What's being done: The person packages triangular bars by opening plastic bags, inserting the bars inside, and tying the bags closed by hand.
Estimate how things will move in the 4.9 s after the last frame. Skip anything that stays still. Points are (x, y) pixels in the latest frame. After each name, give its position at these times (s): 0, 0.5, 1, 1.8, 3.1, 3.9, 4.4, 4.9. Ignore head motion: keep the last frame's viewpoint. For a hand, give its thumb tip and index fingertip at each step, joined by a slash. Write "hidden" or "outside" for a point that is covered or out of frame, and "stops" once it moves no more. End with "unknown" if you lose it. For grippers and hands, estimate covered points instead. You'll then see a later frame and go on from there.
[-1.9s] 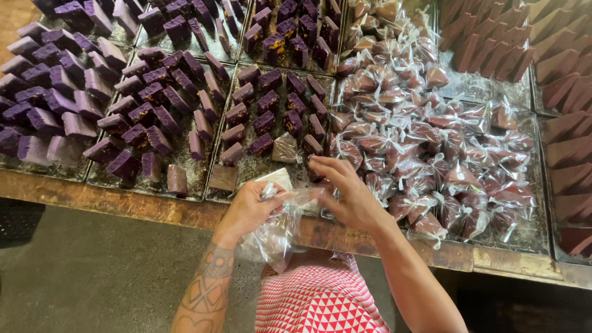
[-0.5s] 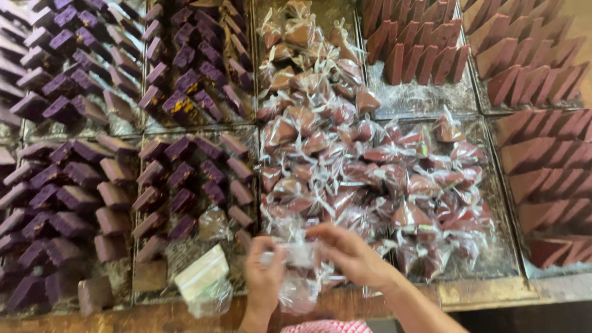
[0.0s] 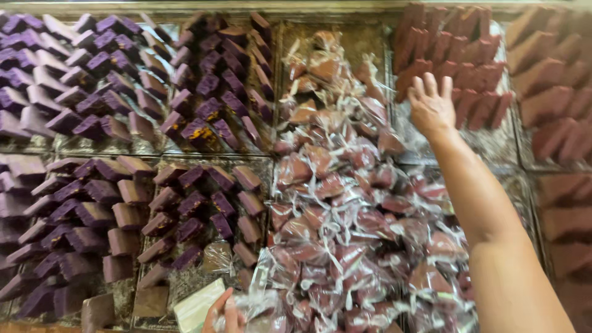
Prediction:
bunch of clear plastic bags: (231, 322) (244, 332) outside outside outside outside outside outside
clear plastic bag: (257, 308) (242, 295) (239, 319) outside outside outside outside (484, 236)
reddish-brown triangular bar: (418, 121) (421, 139) outside hidden outside outside outside (483, 241)
left hand: (232, 304)/(228, 291) (218, 307)/(218, 294) outside outside outside outside outside outside/(250, 322)
right hand: (416, 106)/(411, 88) (420, 139)/(426, 124) outside/(245, 315) outside outside outside outside (521, 251)/(513, 246)

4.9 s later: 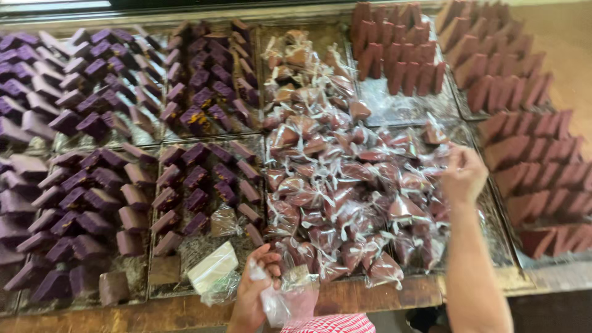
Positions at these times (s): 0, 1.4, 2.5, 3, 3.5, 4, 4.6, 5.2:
bunch of clear plastic bags: (289, 294) (238, 317) (220, 301) (287, 292) (296, 235) (318, 193) (317, 208) (254, 252)
clear plastic bag: hidden (246, 286) (269, 217) (290, 246) (301, 184) (315, 154) (311, 177) (240, 218)
reddish-brown triangular bar: (396, 78) (396, 78) (396, 78) (396, 78) (396, 78) (396, 78) (396, 78) (383, 88)
left hand: (268, 280)/(266, 248) (243, 292)/(241, 283) (225, 279)/(221, 271) (298, 260)/(300, 260) (295, 209)/(297, 213) (322, 163)/(323, 161) (316, 186)/(310, 186) (222, 229)/(219, 220)
right hand: (457, 150)/(452, 150) (264, 282)/(264, 279) (271, 253)/(280, 252) (303, 259)/(301, 261) (332, 192)/(332, 197) (321, 178)/(329, 176) (337, 165)/(329, 165) (382, 99)/(383, 96)

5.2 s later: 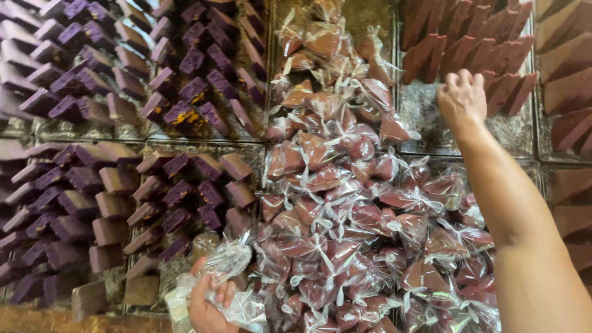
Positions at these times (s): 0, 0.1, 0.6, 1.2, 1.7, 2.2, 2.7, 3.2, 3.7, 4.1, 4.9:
bunch of clear plastic bags: (239, 308) (235, 307) (177, 324) outside outside outside outside outside outside outside outside
clear plastic bag: (228, 259) (220, 253) (180, 250) (189, 322) outside outside outside outside outside outside outside
reddish-brown triangular bar: (450, 81) (451, 93) (241, 322) outside outside outside outside outside outside outside outside
left hand: (204, 277)/(203, 259) (192, 275)/(198, 261) (170, 290)/(160, 267) outside outside outside outside outside outside outside outside
right hand: (445, 98)/(447, 92) (445, 101)/(455, 96) outside/(238, 272) outside/(223, 325) outside outside outside outside outside outside outside

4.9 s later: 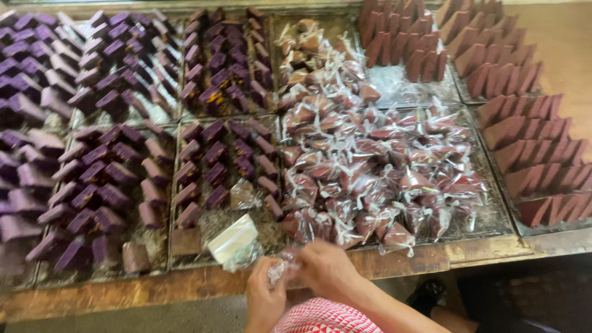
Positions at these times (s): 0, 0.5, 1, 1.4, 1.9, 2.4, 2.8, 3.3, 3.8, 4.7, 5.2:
bunch of clear plastic bags: (276, 274) (311, 240) (357, 198) (297, 237) (293, 254) (276, 282) (224, 290) (303, 270) (345, 222) (320, 192) (290, 217)
clear plastic bag: (289, 264) (322, 217) (370, 179) (430, 116) (432, 122) (432, 122) (432, 122) (432, 122) (432, 122) hidden hidden
reddish-brown triangular bar: (290, 262) (323, 218) (368, 181) (431, 120) (432, 125) (432, 125) (432, 125) (432, 125) (432, 125) hidden hidden
clear plastic bag: hidden hidden hidden hidden hidden (283, 255) (276, 264) (303, 235) (330, 176) (318, 171) (287, 183)
left hand: (285, 270)/(281, 265) (314, 211)/(312, 216) (365, 191)/(367, 183) (291, 211)/(287, 205) (289, 229)/(293, 226) (273, 259)/(276, 258) (227, 261)/(233, 258) (321, 243)/(316, 238) (331, 192)/(331, 190) (306, 173)/(300, 166) (265, 194)/(265, 193)
right hand: (295, 270)/(301, 262) (334, 228)/(344, 230) (378, 178)/(386, 183) (434, 96)/(432, 96) (343, 175)/(345, 179) (296, 246)/(287, 234) (303, 239)/(302, 237) (315, 236)/(321, 243) (360, 180)/(353, 172) (396, 67)/(390, 61) (408, 61)/(412, 53)

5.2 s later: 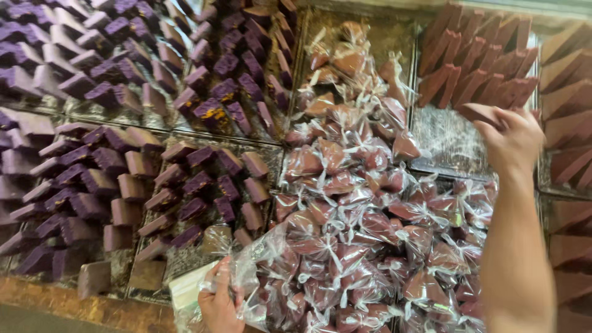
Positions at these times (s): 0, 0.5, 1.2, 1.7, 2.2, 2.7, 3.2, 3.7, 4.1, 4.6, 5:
bunch of clear plastic bags: (245, 305) (179, 302) outside outside outside outside outside outside outside outside outside
clear plastic bag: (259, 254) (206, 270) outside outside outside outside outside outside outside outside outside
reddish-brown triangular bar: (481, 115) (277, 282) outside outside outside outside outside outside outside outside outside
left hand: (225, 268)/(229, 261) (180, 279)/(175, 255) outside outside outside outside outside outside outside outside outside
right hand: (480, 126)/(492, 113) (263, 329)/(274, 273) outside outside outside outside outside outside outside outside outside

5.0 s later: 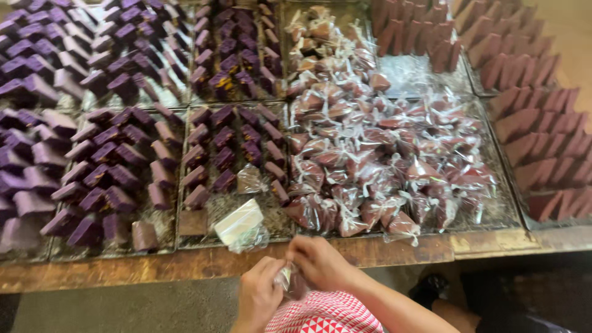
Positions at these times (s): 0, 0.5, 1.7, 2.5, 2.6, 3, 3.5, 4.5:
bunch of clear plastic bags: (282, 279) (304, 236) (306, 186) (281, 192) (280, 193) (274, 176) (292, 223) (370, 136)
clear plastic bag: (294, 279) (318, 224) (385, 94) hidden hidden hidden hidden hidden
reddish-brown triangular bar: (296, 285) hidden (386, 99) hidden hidden hidden hidden hidden
clear plastic bag: hidden hidden hidden (296, 146) (297, 154) (291, 153) (348, 147) (385, 117)
left hand: (280, 276)/(284, 259) (316, 233)/(315, 233) (293, 169)/(257, 141) (289, 162)/(289, 162) (291, 169)/(288, 168) (268, 161)/(267, 153) (289, 212)/(288, 203) (376, 132)/(373, 126)
right hand: (291, 256)/(294, 258) (326, 239)/(332, 230) (387, 96)/(388, 97) (314, 139)/(309, 134) (306, 149)/(308, 144) (315, 148)/(315, 145) (350, 174)/(359, 178) (395, 115)/(387, 107)

